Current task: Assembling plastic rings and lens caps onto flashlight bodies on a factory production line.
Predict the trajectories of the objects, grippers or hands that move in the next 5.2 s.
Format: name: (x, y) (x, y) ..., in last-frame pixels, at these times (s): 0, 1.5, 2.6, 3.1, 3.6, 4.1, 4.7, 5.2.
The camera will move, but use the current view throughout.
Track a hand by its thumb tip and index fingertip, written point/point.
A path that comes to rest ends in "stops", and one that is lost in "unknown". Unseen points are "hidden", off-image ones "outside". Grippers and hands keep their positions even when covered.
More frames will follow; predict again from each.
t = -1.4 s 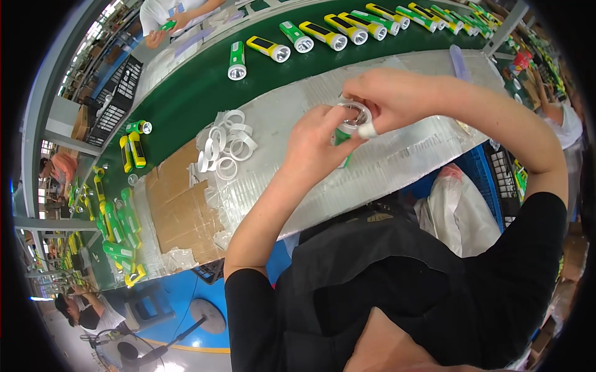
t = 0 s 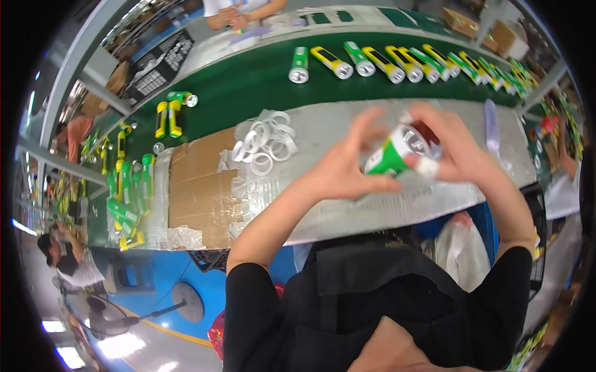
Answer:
green and yellow flashlight: (395, 153) (303, 64) stops
green and yellow flashlight: (175, 118) (364, 163) (419, 203) (391, 210) (366, 160) (360, 154) (376, 156) (382, 158)
white plastic ring: (412, 142) (314, 72) stops
white plastic ring: hidden hidden hidden hidden hidden (338, 129) (368, 131) (385, 134)
left hand: (394, 177)/(371, 104) (322, 152)/(315, 126) (380, 165)/(377, 142) (371, 190)/(384, 174) (295, 136)/(288, 120) (347, 150)/(338, 132) (369, 166)/(373, 137) (386, 158)/(387, 136)
right hand: (407, 155)/(405, 126) (356, 137)/(341, 132) (413, 176)/(398, 169) (372, 189)/(360, 179) (357, 140)/(345, 127) (342, 147)/(341, 125) (378, 149)/(378, 122) (402, 146)/(395, 132)

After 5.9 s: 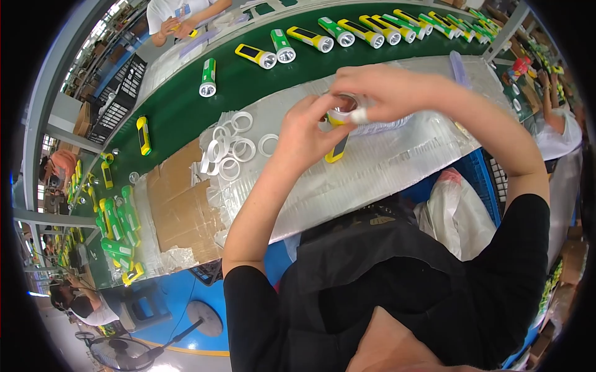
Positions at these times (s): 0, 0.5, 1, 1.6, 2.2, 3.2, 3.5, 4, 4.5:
green and yellow flashlight: (338, 136) (336, 118) (239, 77) (226, 54) (263, 49) stops
green and yellow flashlight: (143, 136) (143, 136) (143, 136) (165, 109) (355, 169) (390, 172) (381, 172) (345, 176) (335, 171)
white plastic ring: (344, 105) (348, 98) (262, 60) (269, 56) (277, 52) stops
left hand: (351, 125)/(346, 101) (350, 132)/(336, 83) (252, 90)/(224, 62) (172, 122)/(158, 117) (329, 115)/(323, 83) (348, 135)/(346, 112) (350, 149)/(356, 123) (326, 154)/(334, 128) (312, 157)/(324, 133)
right hand: (340, 119)/(349, 89) (353, 113)/(347, 90) (263, 58)/(269, 50) (240, 78)/(245, 66) (356, 154)/(328, 145) (383, 140)/(368, 135) (366, 146)/(353, 138) (325, 153)/(312, 138) (315, 162)/(301, 150)

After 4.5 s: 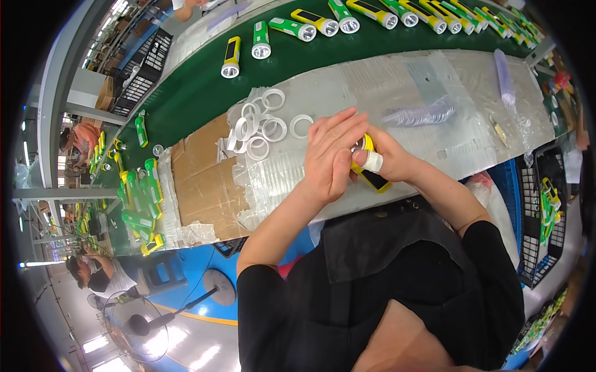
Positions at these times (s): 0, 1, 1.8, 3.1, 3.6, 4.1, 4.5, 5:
green and yellow flashlight: (371, 167) (359, 130) (377, 132) (375, 130) (356, 119) (284, 94) (221, 56) (234, 52)
white plastic ring: hidden (334, 100) (383, 98) (381, 91) (350, 92) (236, 80) (235, 71) (235, 64)
white ring with clear lens: hidden (545, 93) (545, 93) (545, 93) (545, 93) (545, 93) (545, 93) (559, 94)
left hand: (347, 149)/(363, 124) (348, 127)/(341, 104) (390, 128)/(385, 103) (390, 117)/(387, 94) (360, 116)/(346, 91) (224, 75)/(225, 62) (218, 66)/(208, 65) (216, 44)/(204, 40)
right hand: (350, 154)/(336, 138) (342, 122)/(333, 95) (404, 111)/(390, 95) (373, 110)/(400, 82) (359, 130)/(364, 105) (378, 108)/(381, 77) (549, 115)/(554, 104) (556, 105)/(565, 101)

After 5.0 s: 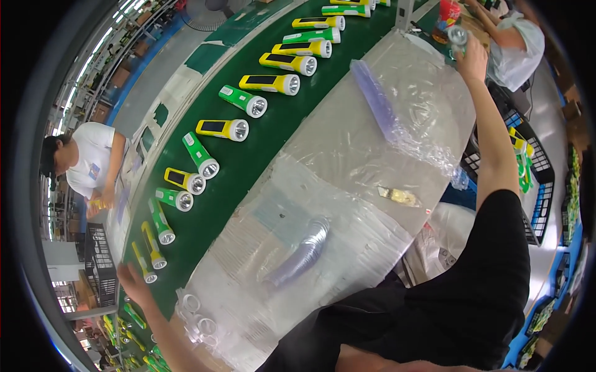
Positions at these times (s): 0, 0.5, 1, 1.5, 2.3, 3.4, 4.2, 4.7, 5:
green and yellow flashlight: (457, 41) (368, 323) (289, 364) (263, 348) (259, 344) (392, 272) (390, 275) (398, 356) outside
white ring with clear lens: (456, 35) (361, 283) (254, 351) (251, 336) (248, 317) (247, 318) (245, 317) (252, 313) (245, 334)
left hand: (130, 264)/(121, 262) (345, 335)/(319, 229) (251, 348)/(257, 336) (228, 335)/(236, 326) (227, 300)/(251, 292) (226, 307)/(250, 298) (222, 309)/(248, 296) (233, 301)/(240, 292) (279, 340)/(292, 318)
right hand: (460, 46)/(467, 30) (397, 262)/(331, 246) (295, 358)/(292, 345) (273, 342)/(267, 314) (290, 325)/(262, 311) (409, 243)/(412, 235) (394, 271)/(396, 261) (404, 354)/(401, 329) (358, 367)/(347, 346)

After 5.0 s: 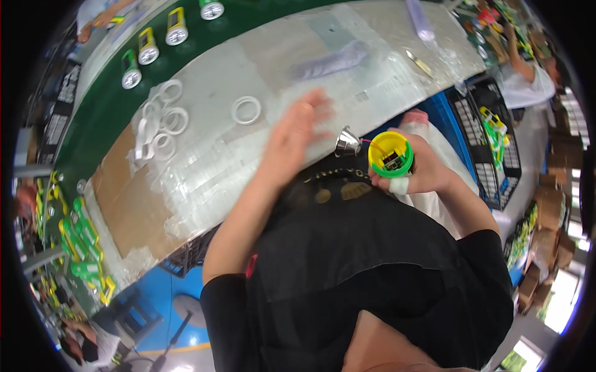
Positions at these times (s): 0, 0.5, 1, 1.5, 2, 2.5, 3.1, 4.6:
green and yellow flashlight: (391, 160) (339, 148) (356, 118) (337, 124) (288, 110) (266, 85) (270, 81) (288, 86)
white plastic ring: hidden hidden hidden hidden hidden (194, 49) (251, 57) (293, 46)
left hand: (305, 104)/(323, 94) (316, 119)/(321, 100) (303, 85)/(290, 60) (305, 103)/(307, 72) (261, 92)/(263, 59) (203, 59)/(185, 43) (265, 91)/(258, 60) (308, 69)/(291, 49)
right hand: (381, 188)/(372, 152) (321, 135)/(305, 113) (361, 81)/(332, 77) (329, 90)/(300, 89) (268, 83)/(252, 85) (249, 69)/(237, 59) (270, 56)/(251, 32) (296, 63)/(307, 32)

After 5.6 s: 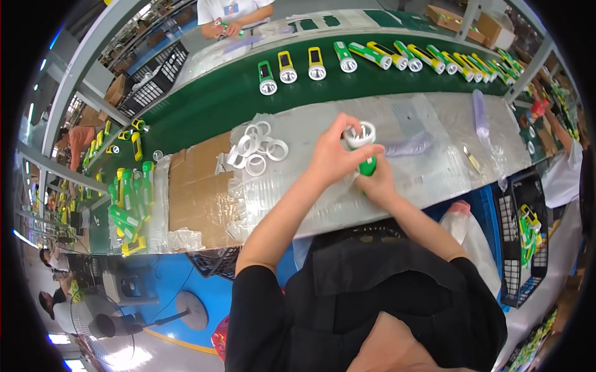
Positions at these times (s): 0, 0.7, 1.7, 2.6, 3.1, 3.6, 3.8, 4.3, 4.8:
green and yellow flashlight: (364, 153) (319, 72) (326, 66) stops
green flashlight with black panel: (266, 77) (266, 77) (269, 75) (170, 202) stops
pair of green flashlight bodies: (124, 220) (124, 220) (124, 220) (124, 220) (124, 220) (115, 220) (106, 204) (181, 165) (189, 171)
white plastic ring: (359, 135) (317, 86) (322, 78) stops
left hand: (376, 147)/(364, 131) (242, 141)/(227, 122) (287, 90)/(282, 83) (147, 234)/(139, 238) (138, 209)/(128, 225) (133, 214)/(123, 229) (118, 207)/(113, 210) (209, 171)/(187, 161) (217, 172)/(201, 171)
right hand: (348, 172)/(357, 153) (329, 64)/(312, 61) (321, 85)/(307, 78) (304, 129)/(291, 123) (338, 139)/(328, 130) (339, 141)/(327, 133) (336, 140)/(323, 132) (337, 139)/(326, 134) (342, 139)/(332, 132)

